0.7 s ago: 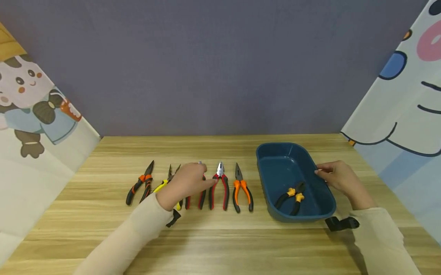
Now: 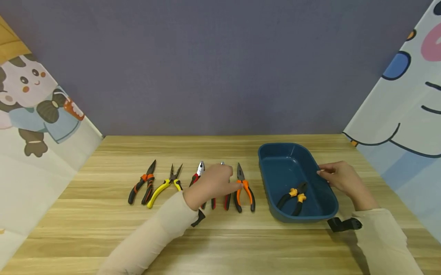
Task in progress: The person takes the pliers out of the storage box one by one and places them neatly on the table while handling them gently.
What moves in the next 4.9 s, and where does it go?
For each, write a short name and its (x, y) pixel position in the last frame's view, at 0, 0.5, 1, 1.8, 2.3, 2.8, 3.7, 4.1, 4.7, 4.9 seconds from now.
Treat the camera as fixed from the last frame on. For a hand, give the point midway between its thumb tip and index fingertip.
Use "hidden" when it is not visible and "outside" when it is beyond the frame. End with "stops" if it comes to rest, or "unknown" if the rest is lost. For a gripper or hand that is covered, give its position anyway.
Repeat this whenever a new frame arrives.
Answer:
black and yellow-orange combination pliers: (297, 196) (297, 196) (297, 196) (299, 196) (300, 196) (300, 195) (302, 190) (305, 185) (281, 189) (269, 189)
left hand: (237, 188) (261, 192) (290, 199) (308, 208) (307, 211) (304, 208) (306, 206) (306, 202) (280, 206) (268, 207)

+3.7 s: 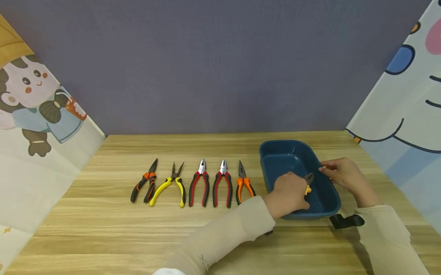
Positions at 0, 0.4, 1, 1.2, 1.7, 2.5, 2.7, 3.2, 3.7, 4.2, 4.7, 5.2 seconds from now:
black and yellow-orange combination pliers: (304, 188) (306, 183) (282, 186) (270, 187) (242, 187) (200, 189) (194, 190) (180, 186) (161, 181) (145, 179) (135, 178) (127, 178)
left hand: (308, 204) (308, 200) (281, 203) (269, 205) (240, 198) (200, 198) (194, 197) (179, 194) (160, 188) (145, 191) (136, 188) (127, 189)

